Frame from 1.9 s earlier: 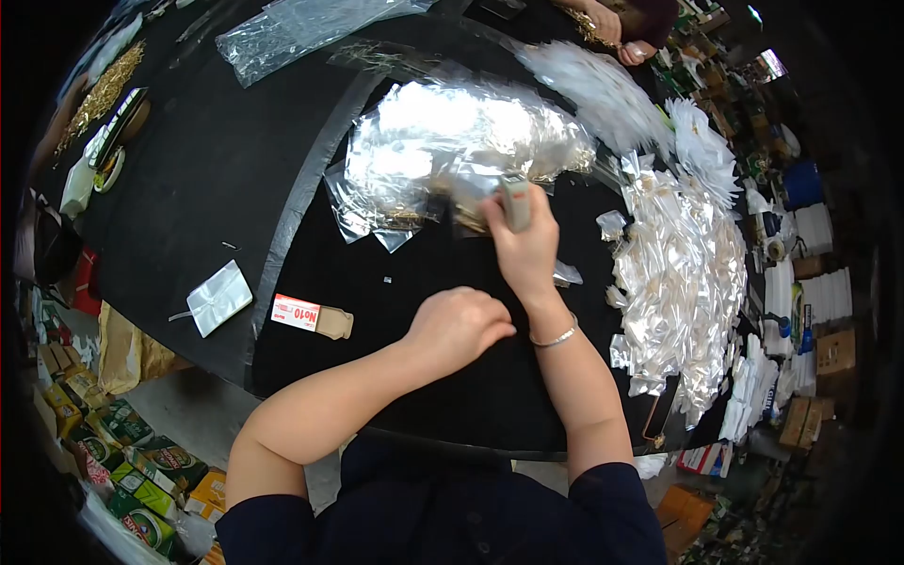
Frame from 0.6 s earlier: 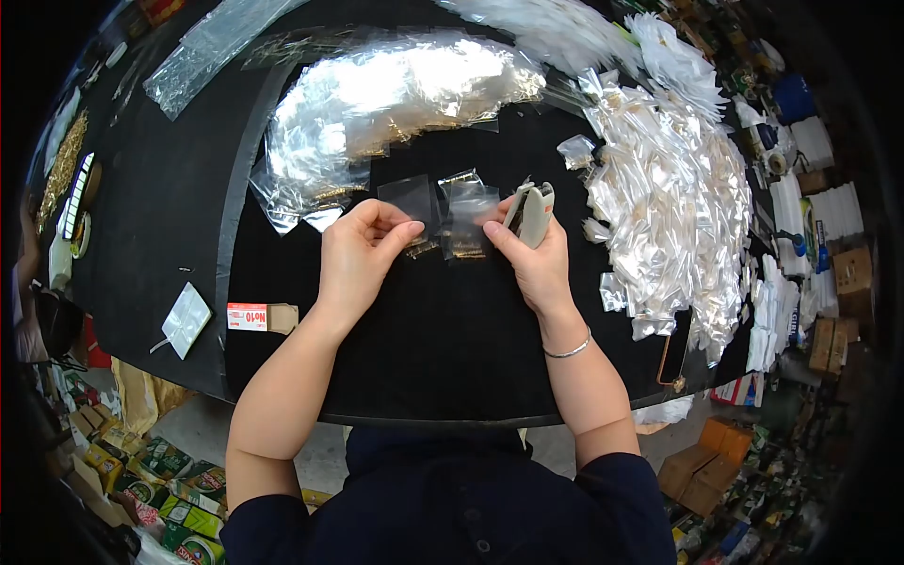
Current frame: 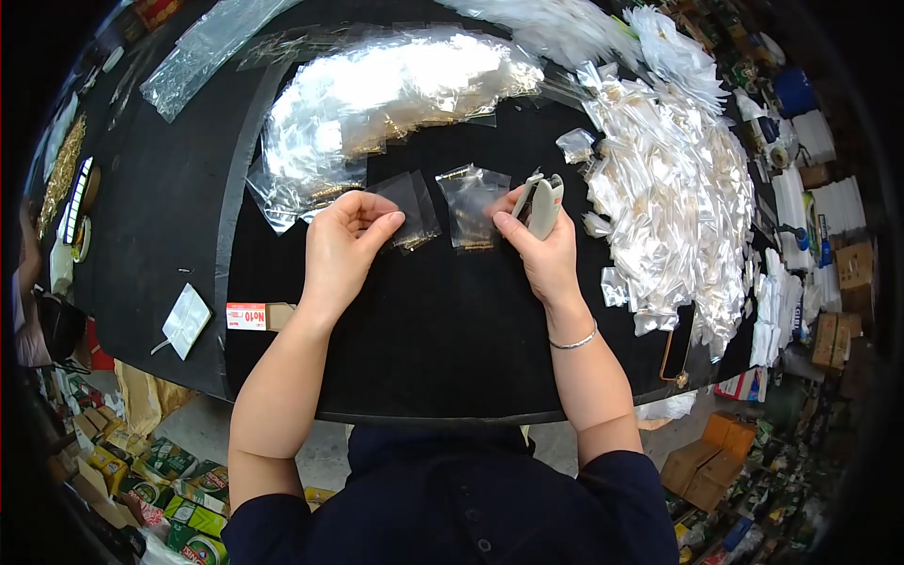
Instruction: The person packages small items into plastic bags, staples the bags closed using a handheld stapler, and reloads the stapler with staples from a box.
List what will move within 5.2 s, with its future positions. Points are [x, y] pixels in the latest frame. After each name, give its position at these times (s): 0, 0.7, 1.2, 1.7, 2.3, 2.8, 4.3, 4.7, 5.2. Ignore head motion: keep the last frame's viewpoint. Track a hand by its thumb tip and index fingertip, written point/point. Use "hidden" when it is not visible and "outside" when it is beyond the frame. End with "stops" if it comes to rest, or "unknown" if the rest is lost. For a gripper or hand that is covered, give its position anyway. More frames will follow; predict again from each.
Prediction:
grey handheld stapler: [542, 205] [559, 208] [551, 263] [542, 260] [563, 280] [508, 251] [362, 129] [406, 138] [491, 245]
small clear bags of gold pieces: [477, 213] [495, 207] [480, 262] [477, 258] [492, 290] hidden [550, 239] stops
small clear bag of gold pieces: [405, 210] [409, 208] [409, 208] [409, 208] [409, 208] [407, 200] [368, 238] [382, 247] [430, 271]
left hand: [400, 215]/[394, 210] [354, 197]/[349, 195] [478, 286]/[479, 275] [479, 276]/[470, 264] [488, 293]/[486, 284] [444, 253]/[430, 241] [360, 260]/[331, 222] [363, 271]/[346, 235] [422, 292]/[422, 282]
right hand: [499, 216]/[509, 198] [514, 219]/[524, 199] [510, 279]/[519, 261] [505, 271]/[519, 260] [523, 267]/[544, 257] [507, 244]/[519, 227] [330, 158]/[354, 143] [369, 155]/[385, 140] [451, 263]/[461, 246]

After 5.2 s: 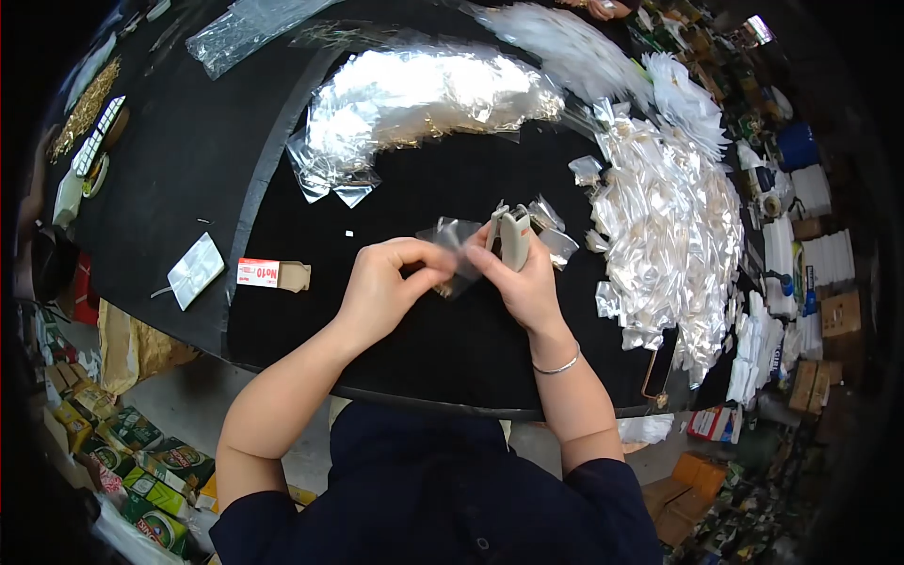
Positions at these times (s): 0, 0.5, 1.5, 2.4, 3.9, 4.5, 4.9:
grey handheld stapler: [511, 237] [512, 235] [537, 242] [494, 171] [512, 238] [500, 262] [436, 204]
small clear bag of gold pieces: [449, 257] [453, 242] [499, 265] hidden hidden hidden hidden
small clear bags of gold pieces: hidden hidden hidden [431, 171] [462, 246] [472, 292] hidden
small clear bag of gold pieces: hidden hidden hidden [332, 193] [370, 224] stops
left hand: [443, 272]/[444, 263] [433, 254]/[427, 248] [443, 270]/[438, 254] [311, 174]/[312, 174] [455, 257]/[452, 247] [472, 288]/[461, 284] [348, 194]/[331, 189]
right hand: [475, 248]/[484, 236] [473, 247]/[486, 240] [491, 232]/[512, 222] [451, 181]/[467, 168] [474, 251]/[483, 237] [462, 266]/[485, 254] [417, 218]/[436, 198]

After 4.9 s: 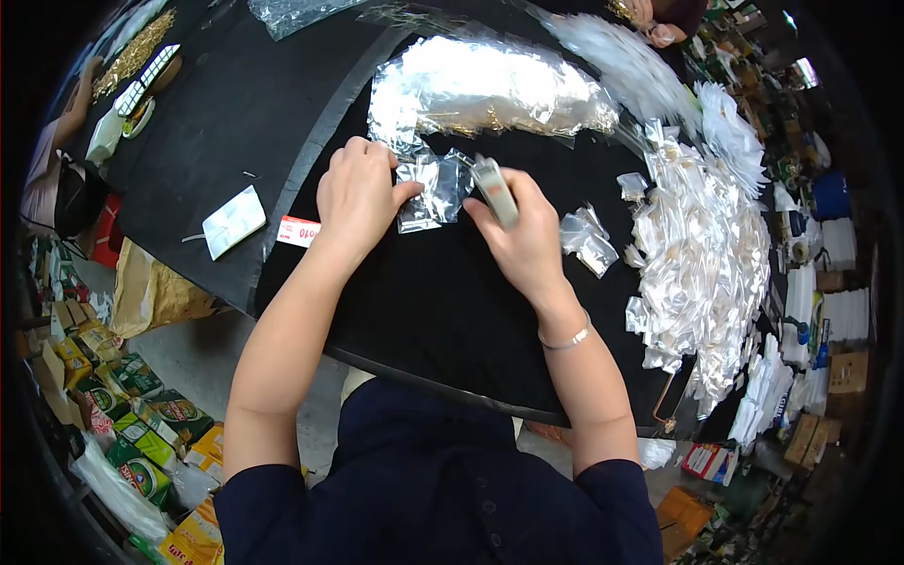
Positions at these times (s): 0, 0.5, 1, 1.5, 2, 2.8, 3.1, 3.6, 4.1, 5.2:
grey handheld stapler: [494, 192] [490, 165] [479, 168] [497, 193] [448, 197] [462, 118] [514, 183] [560, 281] [565, 282] [591, 301]
small clear bag of gold pieces: [422, 202] [421, 246] [439, 255] [442, 257] [424, 268] [420, 266] [424, 269] [500, 267] [500, 267] [544, 246]
small clear bag of gold pieces: [452, 181] [440, 201] [447, 197] [437, 185] [402, 231] hidden hidden hidden hidden hidden
small clear bag of gold pieces: hidden hidden hidden hidden hidden [412, 151] [446, 195] [514, 260] hidden hidden
left hand: [405, 170]/[389, 162] [406, 240]/[407, 229] [430, 257]/[433, 245] [427, 258]/[430, 253] [399, 251]/[402, 246] [400, 272]/[371, 219] [405, 281]/[396, 239] [490, 289]/[494, 280] [486, 279]/[478, 279] [527, 303]/[527, 292]
right hand: [473, 203]/[495, 186] [458, 175]/[473, 158] [477, 179]/[491, 163] [455, 221]/[466, 194] [419, 215]/[427, 188] [419, 137]/[440, 123] [465, 197]/[481, 179] [519, 272]/[533, 263] [519, 282]/[536, 273] [567, 283]/[592, 280]

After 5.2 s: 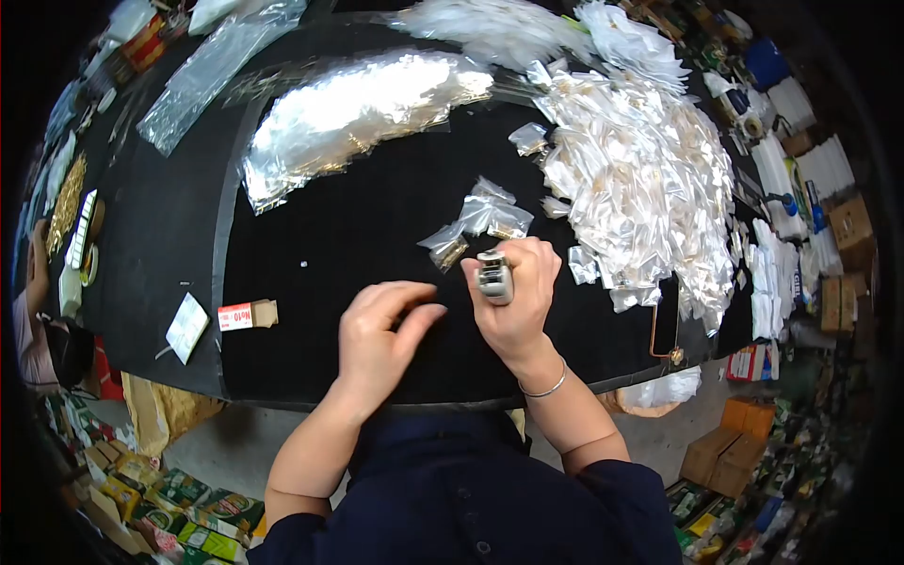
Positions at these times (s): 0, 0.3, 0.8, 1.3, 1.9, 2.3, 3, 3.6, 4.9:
grey handheld stapler: [493, 278] [423, 251] [592, 151] [540, 112] [498, 51] [529, 123] [509, 173] [490, 179] [501, 168]
small clear bags of gold pieces: hidden hidden hidden hidden [485, 95] [482, 125] [456, 201] [442, 191] [445, 188]
left hand: [429, 306]/[425, 295] [362, 263]/[350, 241] [456, 241]/[450, 222] [502, 244]/[501, 235] [481, 236]/[482, 231] [445, 182]/[431, 157] [430, 185]/[421, 174] [434, 186]/[406, 163] [431, 190]/[429, 187]
right hand: [463, 270]/[483, 258] [400, 263]/[406, 233] [577, 143]/[585, 146] [532, 110]/[531, 116] [474, 71]/[489, 73] [500, 129]/[510, 118] [480, 189]/[486, 171] [466, 195]/[476, 177] [468, 180]/[477, 166]

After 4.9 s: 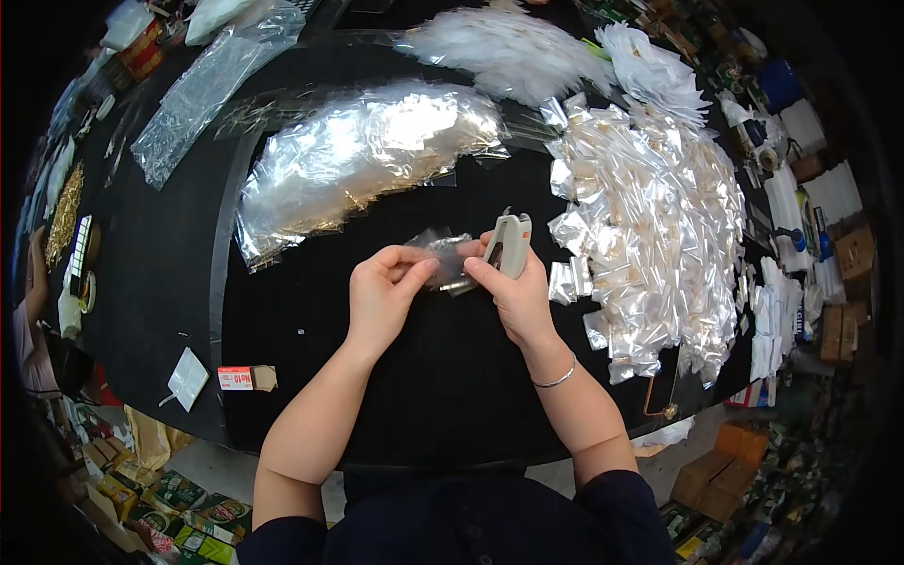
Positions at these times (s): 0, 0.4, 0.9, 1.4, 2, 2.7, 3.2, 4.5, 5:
grey handheld stapler: [510, 244] [528, 244] [515, 251] [502, 253] [505, 252] [502, 278] [596, 198] [505, 249] [521, 239]
small clear bags of gold pieces: [448, 263] [457, 259] [461, 270] [442, 257] [451, 255] [468, 289] hidden hidden hidden
left hand: [433, 263]/[431, 258] [424, 255]/[428, 248] [452, 275]/[458, 268] [434, 260]/[417, 255] [447, 274]/[443, 262] [467, 296]/[464, 290] [478, 292]/[479, 286] [441, 267]/[438, 255] [427, 253]/[429, 245]
right hand: [473, 258]/[484, 238] [490, 252]/[504, 235] [483, 261]/[494, 244] [466, 271]/[482, 254] [470, 263]/[485, 248] [471, 273]/[492, 260] [563, 194]/[595, 180] [470, 266]/[485, 245] [489, 252]/[507, 234]

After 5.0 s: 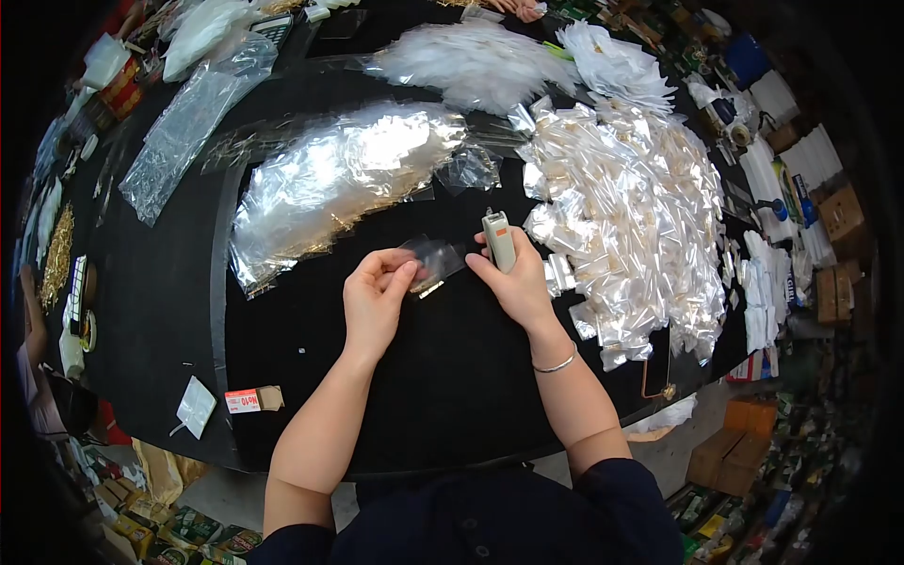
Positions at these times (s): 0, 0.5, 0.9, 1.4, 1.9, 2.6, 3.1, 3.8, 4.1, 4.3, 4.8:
grey handheld stapler: [499, 242] [508, 241] [501, 246] [537, 236] [483, 179] [495, 205] [499, 253] [493, 256] [494, 255] [477, 265] [479, 259]
small clear bag of gold pieces: [431, 266] [423, 263] [434, 271] [426, 269] [435, 274] [454, 299] [456, 311] [442, 286] [442, 283] [431, 278] [434, 270]
small clear bag of gold pieces: hidden hidden hidden hidden hidden [468, 258] [466, 252] [446, 280] hidden hidden hidden
left hand: [413, 264]/[414, 256] [414, 262]/[408, 247] [418, 267]/[413, 251] [414, 268]/[416, 263] [425, 274]/[426, 268] [436, 291]/[442, 288] [439, 296]/[445, 293] [426, 287]/[431, 281] [429, 287]/[433, 280] [422, 275]/[423, 269] [426, 281]/[421, 274]
right hand: [471, 257]/[486, 239] [475, 260]/[489, 238] [466, 276]/[474, 248] [492, 242]/[510, 226] [461, 199]/[478, 181] [471, 217]/[488, 202] [483, 265]/[493, 247] [460, 278]/[467, 264] [461, 275]/[468, 259] [445, 287]/[457, 265] [444, 274]/[458, 257]

